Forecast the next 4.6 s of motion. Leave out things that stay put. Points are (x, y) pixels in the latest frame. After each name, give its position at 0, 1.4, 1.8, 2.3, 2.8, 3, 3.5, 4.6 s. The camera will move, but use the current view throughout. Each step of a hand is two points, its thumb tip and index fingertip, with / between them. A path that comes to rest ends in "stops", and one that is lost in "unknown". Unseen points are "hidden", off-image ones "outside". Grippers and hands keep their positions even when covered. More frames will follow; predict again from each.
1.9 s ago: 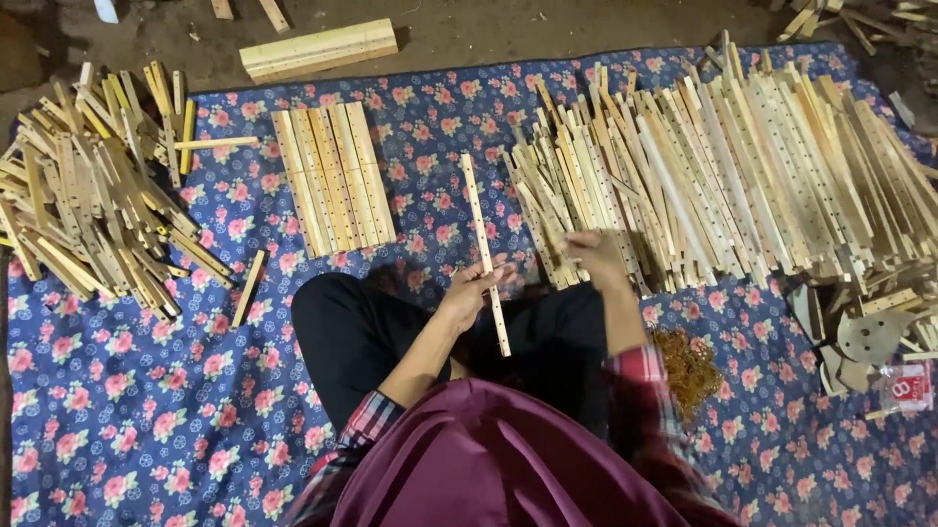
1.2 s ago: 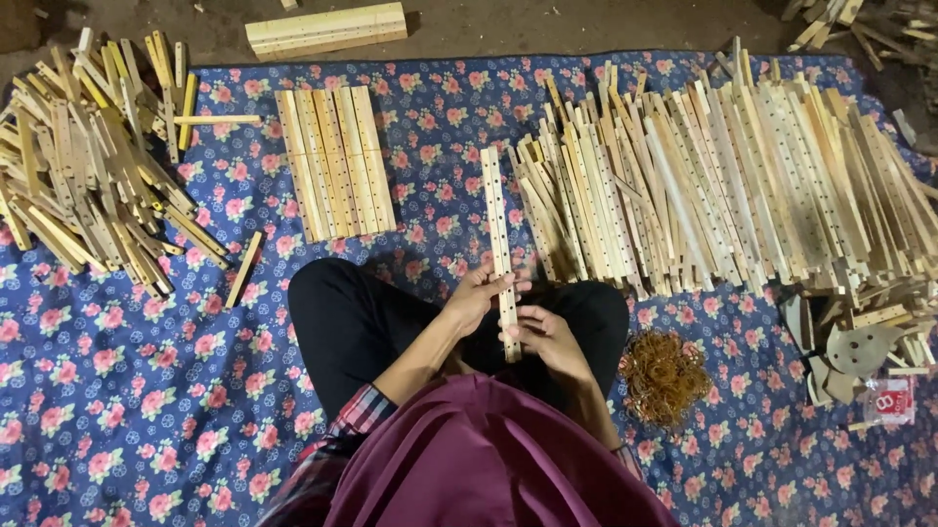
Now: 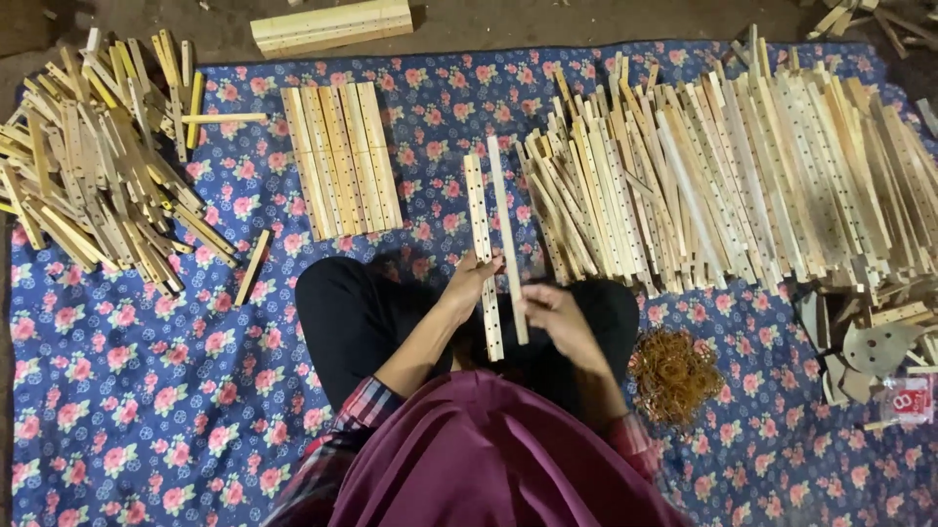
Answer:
bundle of drilled wooden sticks: (484, 258) (493, 276) (480, 278) (480, 263) (495, 256) (498, 258) (496, 262) (505, 258)
left hand: (504, 255)/(500, 250) (500, 275)/(504, 271) (485, 271)/(493, 270) (485, 247)/(492, 253) (494, 255)/(493, 259) (508, 252)/(508, 258) (502, 255)/(504, 258) (505, 263)/(493, 258)
right hand: (519, 305)/(516, 291) (486, 339)/(484, 337) (592, 239)/(606, 223) (561, 275)/(559, 272) (510, 328)/(515, 311) (507, 328)/(513, 311) (492, 328)/(504, 314) (513, 291)/(522, 284)

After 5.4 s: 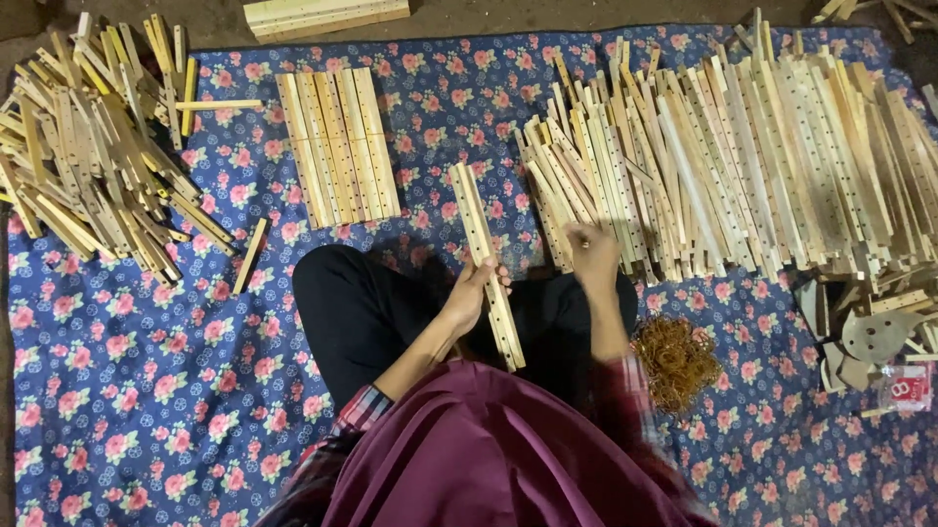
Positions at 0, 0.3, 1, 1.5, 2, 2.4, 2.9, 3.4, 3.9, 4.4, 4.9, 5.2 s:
bundle of drilled wooden sticks: (487, 265) (478, 265) (505, 254) (509, 253) (505, 249) (525, 303) (521, 322) (517, 341) (523, 346) (535, 324) (520, 293) (514, 287)
left hand: (492, 257)/(498, 257) (482, 257)/(488, 255) (500, 260)/(498, 253) (519, 269)/(519, 254) (521, 274)/(524, 263) (512, 338)/(508, 310) (516, 341)/(496, 324) (527, 345)/(500, 358) (533, 351)/(508, 364) (542, 321)/(545, 319) (517, 292)/(523, 316) (513, 284)/(519, 310)
right hand: (567, 226)/(567, 225) (582, 234)/(588, 228) (514, 317)/(523, 305) (516, 314)/(509, 300) (490, 327)/(496, 314) (590, 276)/(637, 231) (586, 295)/(607, 263) (577, 313)/(590, 289) (643, 309)/(654, 311) (591, 314)/(594, 313) (528, 307)/(539, 310) (531, 299)/(543, 303)

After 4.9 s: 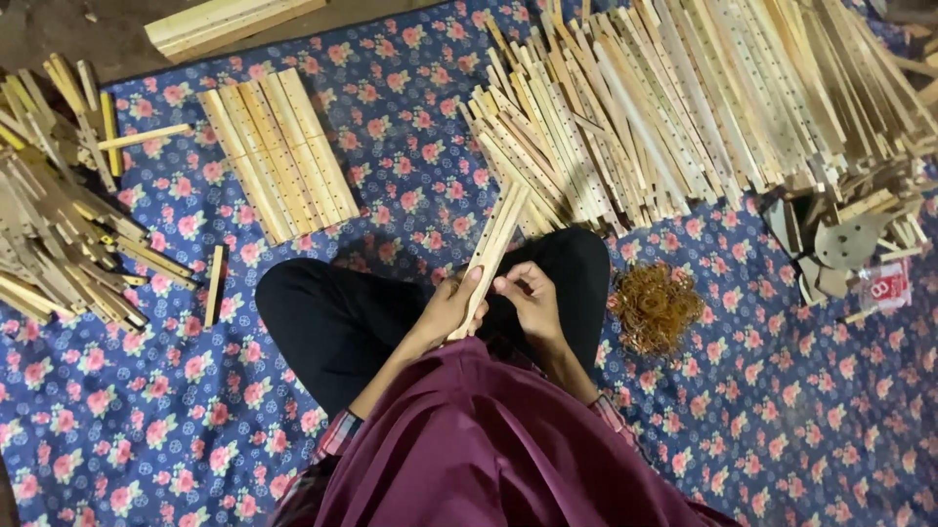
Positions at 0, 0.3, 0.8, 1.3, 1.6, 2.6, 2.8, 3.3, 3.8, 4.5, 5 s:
bundle of drilled wooden sticks: (485, 266) (474, 262) (474, 262) (470, 277) (459, 276) (473, 292) (490, 278) (508, 276) (521, 255) (512, 248) (519, 236)
left hand: (480, 267)/(493, 289) (475, 260)/(488, 284) (470, 260)/(485, 288) (468, 282)/(462, 287) (465, 277)/(465, 275) (490, 287)/(477, 293) (495, 276)/(491, 286) (504, 290)/(506, 293) (494, 293)/(495, 291) (494, 287)/(498, 288) (499, 277)/(500, 272)
right hand: (498, 279)/(510, 279) (498, 270)/(511, 272) (525, 269)/(518, 254) (573, 254)/(573, 206) (517, 270)/(517, 282) (537, 220)/(552, 215) (511, 238)/(496, 230) (582, 192)/(554, 197) (597, 158)/(570, 155) (527, 214)/(505, 217) (526, 221)/(494, 219)

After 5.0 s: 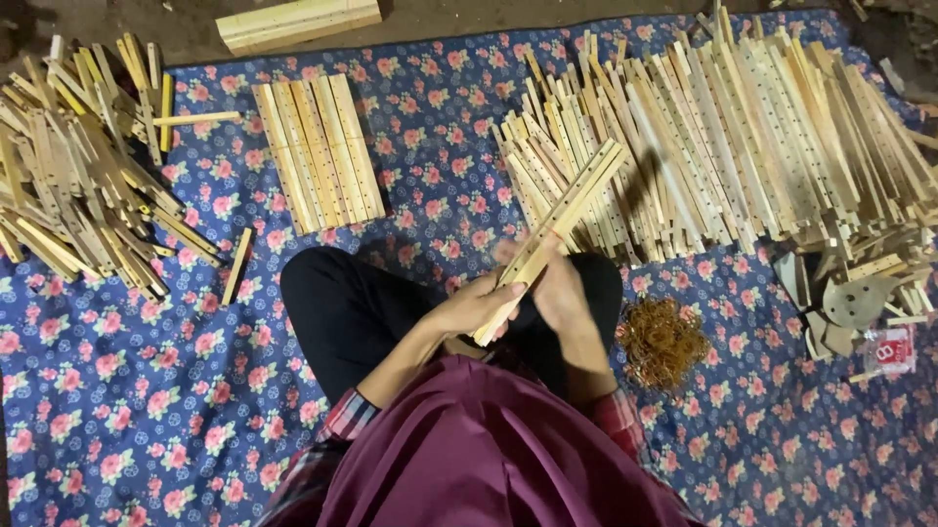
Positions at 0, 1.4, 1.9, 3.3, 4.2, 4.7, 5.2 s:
bundle of drilled wooden sticks: (548, 243) (458, 244) (295, 135) (299, 148) stops
bundle of drilled wooden sticks: hidden hidden hidden hidden (542, 189) (509, 250) (495, 252)
left hand: (518, 286)/(518, 284) (500, 305)/(484, 298) (312, 191)/(313, 176) (496, 286)/(501, 284) (502, 280)/(506, 282) (506, 250)/(505, 246) (503, 254)/(506, 251)
right hand: (551, 236)/(520, 231) (466, 280)/(481, 265) (320, 172)/(332, 159) (562, 228)/(574, 214) (564, 222)/(578, 210) (527, 251)/(527, 243) (582, 204)/(593, 186)

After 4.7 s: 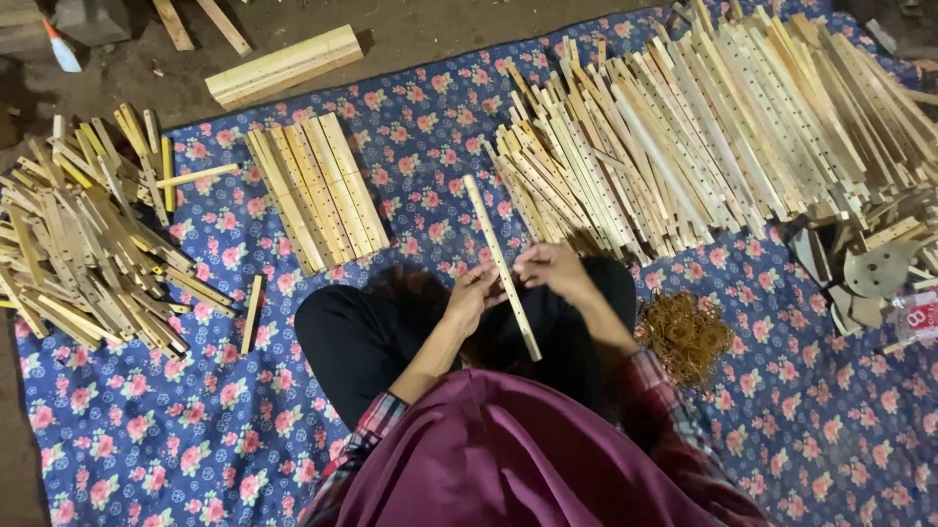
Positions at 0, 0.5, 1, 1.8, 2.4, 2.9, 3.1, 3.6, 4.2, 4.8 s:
bundle of drilled wooden sticks: (501, 268) (487, 272) (506, 249) (502, 261) (478, 270) (498, 256) (507, 262) (506, 271) (512, 270) (488, 274)
left hand: (498, 269)/(498, 264) (496, 273)/(499, 269) (511, 260)/(507, 250) (519, 273)/(519, 257) (488, 265)/(490, 266) (506, 263)/(509, 255) (515, 267)/(519, 263) (516, 272)/(517, 270) (527, 279)/(530, 272) (496, 270)/(499, 263)
right hand: (519, 268)/(518, 259) (571, 211)/(580, 192) (523, 286)/(523, 272) (509, 332)/(503, 323) (611, 208)/(614, 201) (522, 291)/(531, 281) (516, 302)/(533, 293) (520, 319)/(538, 294) (528, 316)/(534, 304) (521, 306)/(514, 293)

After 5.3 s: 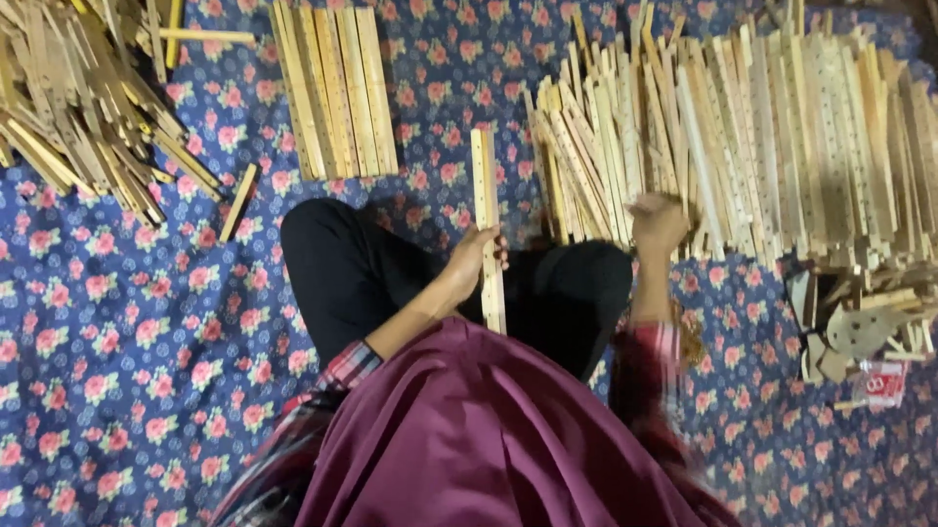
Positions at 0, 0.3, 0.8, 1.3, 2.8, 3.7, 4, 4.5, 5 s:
bundle of drilled wooden sticks: (488, 234) (513, 226) (513, 225) (513, 227) (492, 229) (513, 223) (506, 228) (498, 215) (514, 206)
left hand: (498, 228)/(498, 227) (519, 211)/(512, 221) (521, 220)/(524, 227) (526, 224)/(526, 225) (497, 218)/(503, 216) (523, 226)/(522, 213) (514, 221)/(520, 215) (505, 208)/(514, 202) (504, 221)/(503, 199)
right hand: (629, 205)/(637, 202) (512, 286)/(528, 275) (503, 299)/(522, 293) (505, 304)/(520, 295) (617, 205)/(622, 207) (509, 301)/(521, 285) (629, 215)/(623, 215) (622, 217)/(627, 212) (523, 303)/(533, 290)

